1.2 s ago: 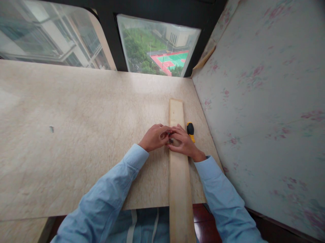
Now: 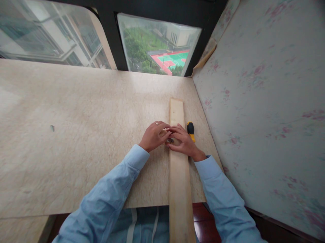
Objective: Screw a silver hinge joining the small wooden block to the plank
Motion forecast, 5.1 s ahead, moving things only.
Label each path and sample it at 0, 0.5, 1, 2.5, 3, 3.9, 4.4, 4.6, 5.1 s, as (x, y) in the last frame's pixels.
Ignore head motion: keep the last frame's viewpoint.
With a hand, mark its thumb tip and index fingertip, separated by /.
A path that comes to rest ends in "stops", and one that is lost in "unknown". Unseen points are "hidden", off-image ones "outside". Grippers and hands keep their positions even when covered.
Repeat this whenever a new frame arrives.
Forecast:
left hand: (170, 132)/(170, 130) (170, 132)/(171, 133) (169, 133)/(170, 132) (167, 134)/(171, 135) (168, 132)/(170, 133) (166, 132)/(170, 133) (159, 132)/(153, 125) (164, 135)/(158, 128) (167, 138)/(160, 129)

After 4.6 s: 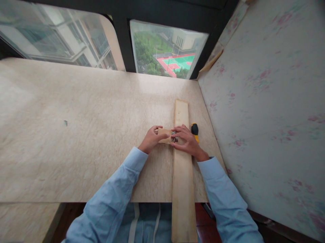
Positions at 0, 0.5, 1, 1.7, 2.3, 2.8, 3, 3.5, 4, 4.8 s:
yellow and black screwdriver: (196, 136) (196, 136) (196, 136) (196, 136) (196, 136) (197, 139) (206, 131) (203, 116) (195, 114) (192, 118)
right hand: (171, 144)/(171, 138) (172, 144)/(171, 137) (172, 144)/(171, 131) (172, 144)/(171, 130) (195, 134)/(199, 132) (195, 137)/(196, 138) (204, 130)/(203, 128) (198, 118)/(201, 109) (190, 117)/(191, 108) (187, 121)/(189, 110)

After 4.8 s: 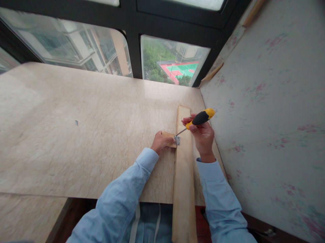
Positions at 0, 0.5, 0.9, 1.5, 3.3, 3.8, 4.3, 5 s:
yellow and black screwdriver: (195, 123) (195, 124) (194, 124) (194, 125) (192, 128) (189, 123) (189, 129) (184, 126)
right hand: (190, 125)/(192, 116) (190, 127)/(192, 117) (190, 128)/(192, 118) (189, 129)/(191, 119) (180, 126)/(190, 119) (187, 121)/(188, 113) (174, 128)/(185, 124) (176, 130)/(180, 120)

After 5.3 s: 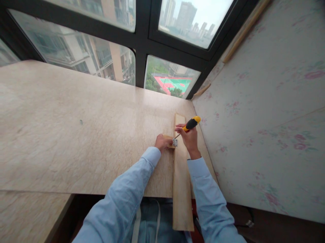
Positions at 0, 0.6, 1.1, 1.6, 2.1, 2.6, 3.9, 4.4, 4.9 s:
right hand: (176, 126)/(180, 125) (177, 131)/(180, 125) (184, 122)/(186, 120) (180, 130)/(183, 124) (182, 126)/(189, 118) (180, 128)/(188, 122) (179, 129)/(189, 116) (182, 131)/(190, 118) (184, 128)/(189, 119)

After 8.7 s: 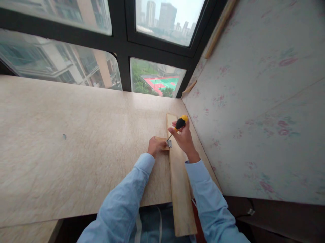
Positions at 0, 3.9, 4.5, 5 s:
right hand: (169, 128)/(182, 114) (169, 128)/(179, 126) (173, 128)/(181, 122) (178, 126)/(184, 115)

